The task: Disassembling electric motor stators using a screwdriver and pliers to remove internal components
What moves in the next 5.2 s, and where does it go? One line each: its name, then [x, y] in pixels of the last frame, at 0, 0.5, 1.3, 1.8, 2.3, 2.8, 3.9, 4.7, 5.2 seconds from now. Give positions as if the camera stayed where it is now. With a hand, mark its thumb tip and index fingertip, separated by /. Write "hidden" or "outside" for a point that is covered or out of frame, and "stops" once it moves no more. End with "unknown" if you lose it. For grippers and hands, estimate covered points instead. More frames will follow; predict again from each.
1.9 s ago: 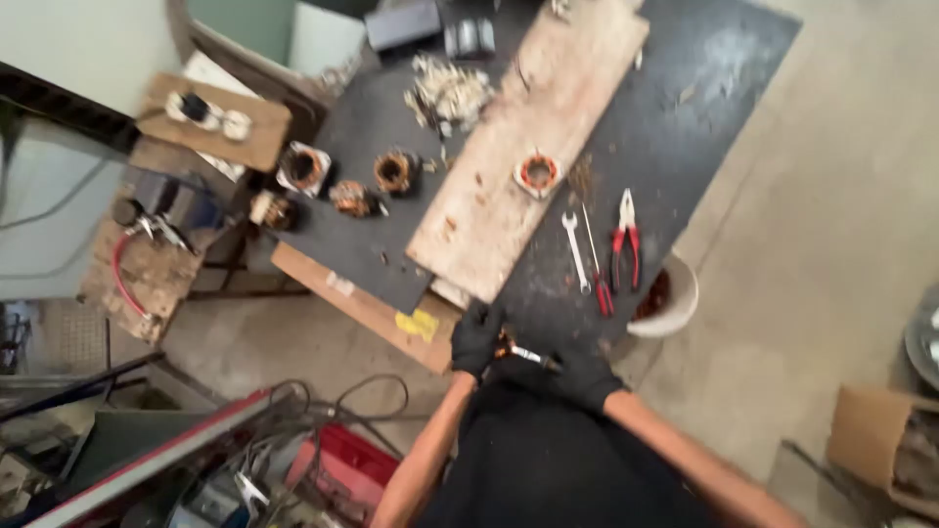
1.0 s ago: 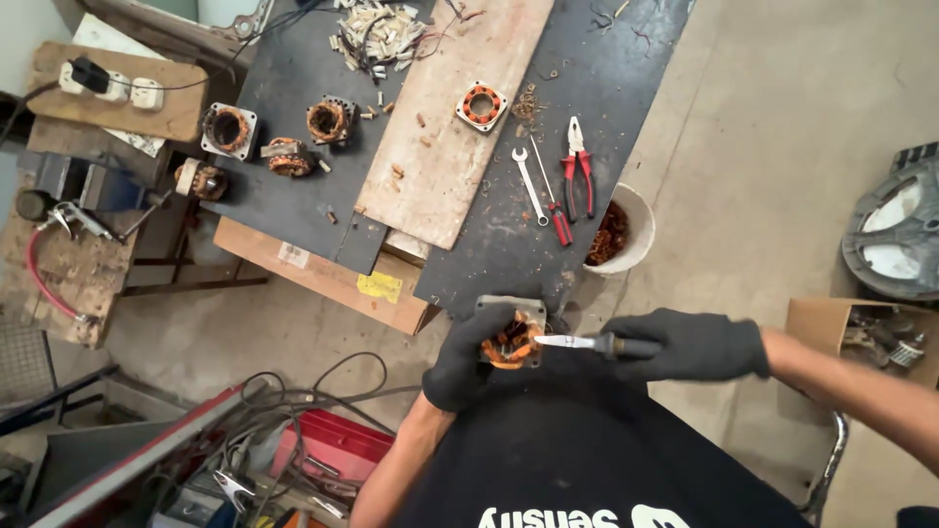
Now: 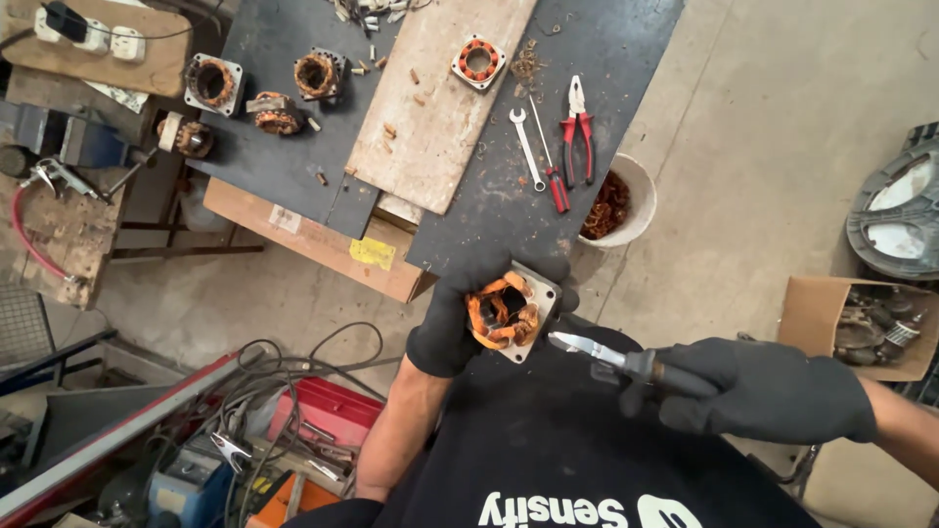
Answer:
square stator with loose copper windings: [511, 311] [521, 314] [524, 300] [536, 299] [446, 248] [457, 273] [485, 296] [505, 286] [525, 280]
black-handled cutting pliers: [634, 364] [637, 352] [625, 341] [627, 328] [563, 248] [577, 292] [589, 318] [595, 295] [604, 294]
left hand: [500, 256]/[556, 261] [518, 263]/[568, 271] [523, 256]/[562, 250] [536, 240]/[545, 236] [438, 223]/[437, 218] [460, 223]/[474, 232] [491, 265]/[512, 252] [511, 248]/[516, 241] [522, 213]/[530, 234]
right hand: [668, 412]/[633, 412] [659, 399]/[640, 399] [623, 370]/[611, 348] [627, 354]/[630, 331] [575, 265]/[575, 243] [587, 319]/[586, 299] [621, 340]/[601, 329] [609, 314]/[600, 277] [598, 305]/[603, 277]

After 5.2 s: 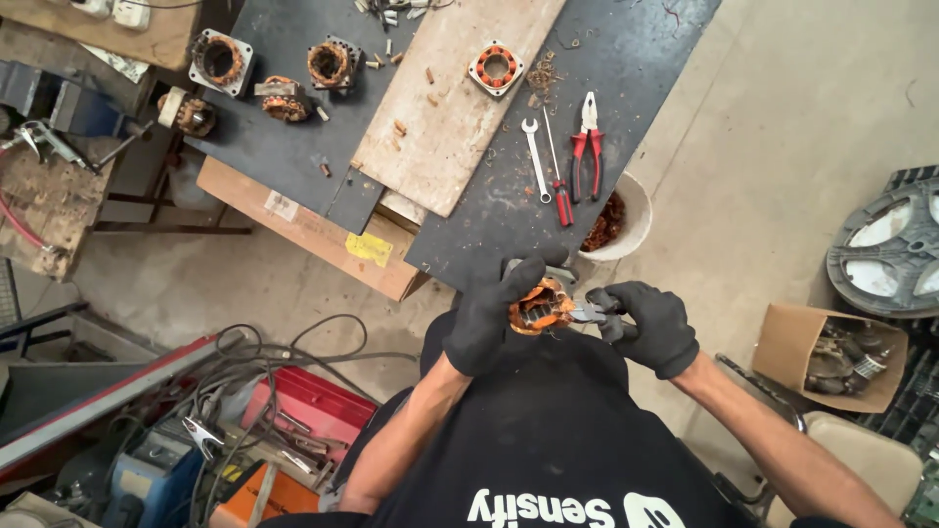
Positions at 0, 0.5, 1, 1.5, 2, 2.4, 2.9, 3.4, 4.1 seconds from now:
square stator with loose copper windings: [540, 299] [474, 257] [472, 244] [473, 247] [473, 251] [472, 250] [470, 250] [472, 252] [444, 243]
black-handled cutting pliers: [605, 314] [515, 280] [508, 282] [511, 289] [529, 284] [519, 275] [513, 273] [503, 277] [531, 252]
left hand: [543, 233]/[548, 254] [476, 220]/[469, 226] [458, 203]/[456, 211] [462, 205]/[460, 215] [467, 219]/[456, 228] [466, 218]/[461, 223] [466, 218]/[461, 223] [461, 222]/[459, 218] [439, 202]/[453, 227]
right hand: [599, 324]/[605, 296] [518, 291]/[518, 266] [510, 301]/[513, 274] [513, 307]/[517, 282] [528, 296]/[533, 272] [532, 290]/[527, 262] [522, 285]/[516, 257] [504, 297]/[505, 260] [528, 264]/[534, 245]

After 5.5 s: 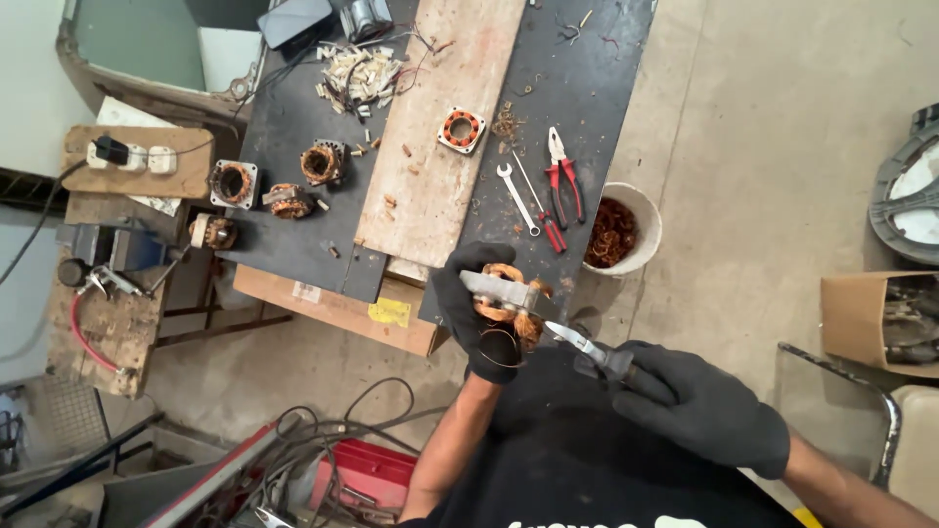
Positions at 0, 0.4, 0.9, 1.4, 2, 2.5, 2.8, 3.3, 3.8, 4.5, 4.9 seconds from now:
square stator with loose copper windings: [503, 298] [565, 288] [506, 302] [484, 302] [468, 281] [474, 285] [473, 283] [445, 294] [438, 312] [444, 262] [433, 250]
black-handled cutting pliers: [610, 362] [598, 441] [609, 325] [593, 324] [523, 297] [517, 307] [516, 311] [529, 308] [502, 240] stops
left hand: [476, 315]/[493, 261] [519, 236]/[575, 246] [451, 259]/[512, 260] [429, 277]/[478, 265] [455, 244]/[456, 261] [466, 253]/[459, 272] [467, 256]/[461, 273] [417, 271]/[448, 281] [400, 282]/[430, 281] [456, 280]/[456, 238] [416, 251]/[431, 219]
right hand: [617, 401]/[607, 367] [618, 464]/[611, 444] [640, 345]/[611, 313] [618, 342]/[598, 309] [531, 305]/[521, 285] [513, 320]/[519, 297] [518, 327]/[517, 295] [531, 322]/[526, 292] [500, 251]/[513, 229] [423, 282]/[432, 253] [539, 221]/[549, 208]

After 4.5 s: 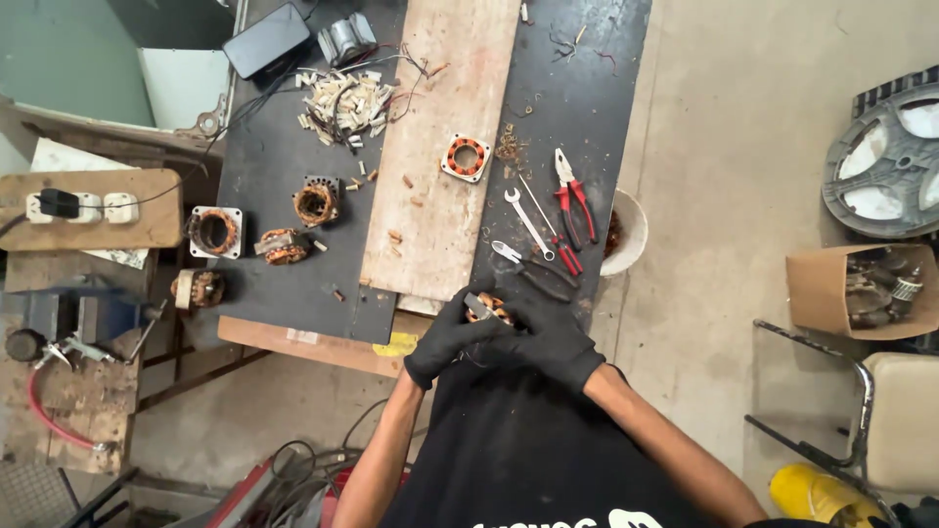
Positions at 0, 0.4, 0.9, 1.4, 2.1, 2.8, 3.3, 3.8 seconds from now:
square stator with loose copper windings: [487, 312] [475, 302] [489, 314] [509, 344] [567, 379] [526, 352] [484, 324] [492, 318]
red-handled screwdriver: [553, 232] [553, 232] [547, 230] [626, 382] [679, 407] [604, 381] [577, 356] [540, 330]
left hand: [496, 326]/[487, 279] [460, 306]/[465, 265] [477, 321]/[471, 274] [527, 355]/[481, 310] [600, 392]/[536, 347] [554, 342]/[500, 326] [505, 329]/[456, 301] [528, 329]/[460, 285]
right hand: [479, 344]/[480, 309] [555, 244]/[562, 229] [553, 254]/[568, 210] [660, 414]/[637, 375] [719, 425]/[676, 399] [625, 416]/[608, 369] [613, 384]/[575, 342] [563, 343]/[539, 324]

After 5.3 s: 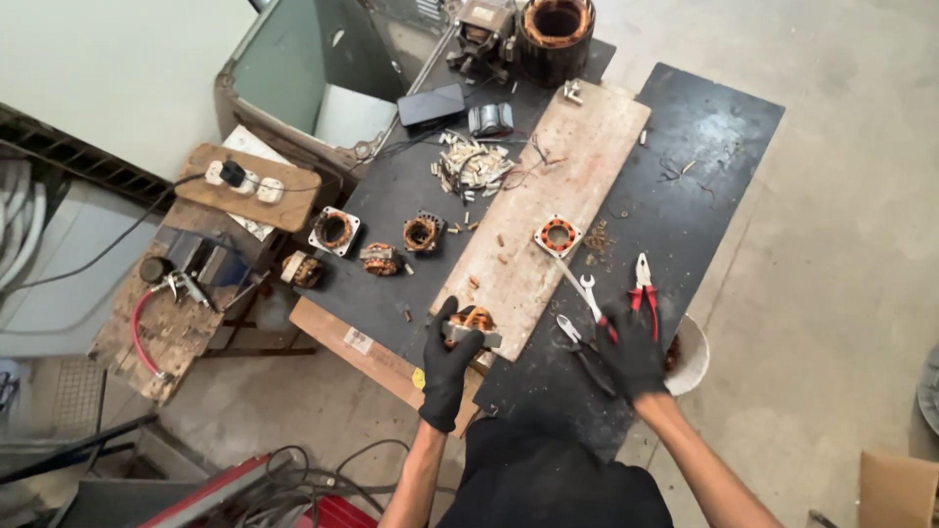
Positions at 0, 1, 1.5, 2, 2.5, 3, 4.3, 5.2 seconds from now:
square stator with loose copper windings: [471, 329] [576, 448] [599, 464] [573, 435] [539, 398] [543, 417] [545, 423] [527, 351]
small piece of copper wire: hidden hidden hidden [804, 505] [727, 397] hidden hidden hidden
left hand: [477, 332]/[453, 302] [658, 450]/[647, 402] [665, 511]/[653, 453] unknown
right hand: [599, 327]/[603, 309] [627, 486]/[620, 485] [514, 377]/[514, 386] [809, 484]/outside [740, 399]/[722, 401] [695, 399]/[701, 391] [568, 397]/[559, 391] [577, 345]/[582, 341]

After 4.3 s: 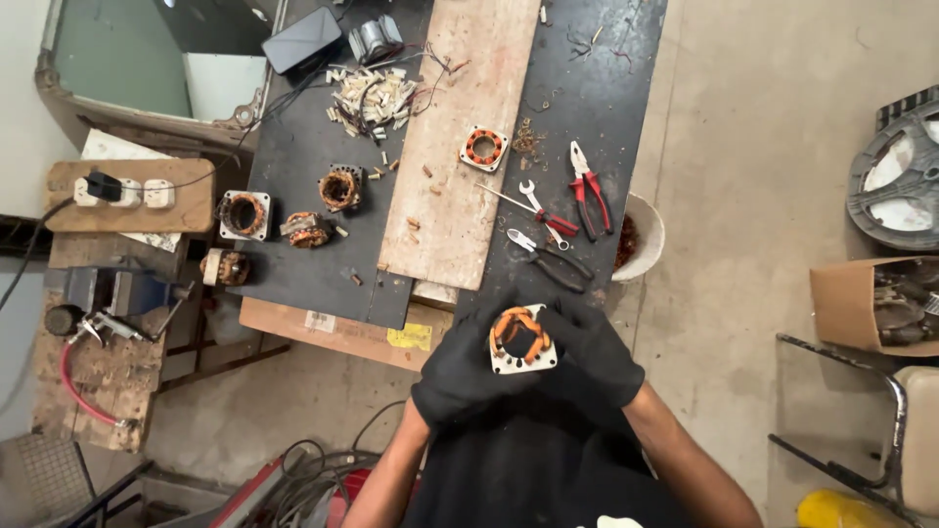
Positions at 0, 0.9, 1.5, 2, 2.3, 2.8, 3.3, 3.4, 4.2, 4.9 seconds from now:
square stator with loose copper windings: [521, 340] [489, 277] [495, 303] [500, 309] [501, 305] [502, 308] [515, 302] stops
black-handled cutting pliers: [543, 255] [543, 255] [543, 255] [543, 255] [543, 255] [547, 248] [550, 333] stops
left hand: [519, 349]/[496, 280] [483, 260]/[508, 284] [490, 308]/[477, 297] [500, 319]/[497, 292] [508, 313]/[500, 296] [488, 281]/[488, 283] [505, 278]/[514, 283] stops
right hand: [537, 308]/[528, 305] [537, 256]/[542, 250] [506, 313]/[505, 304] [533, 274]/[538, 254] [548, 285]/[551, 253] [532, 276]/[554, 261] [562, 362]/[567, 324] [561, 364]/[560, 331] [558, 363]/[555, 333] [563, 363]/[551, 332]

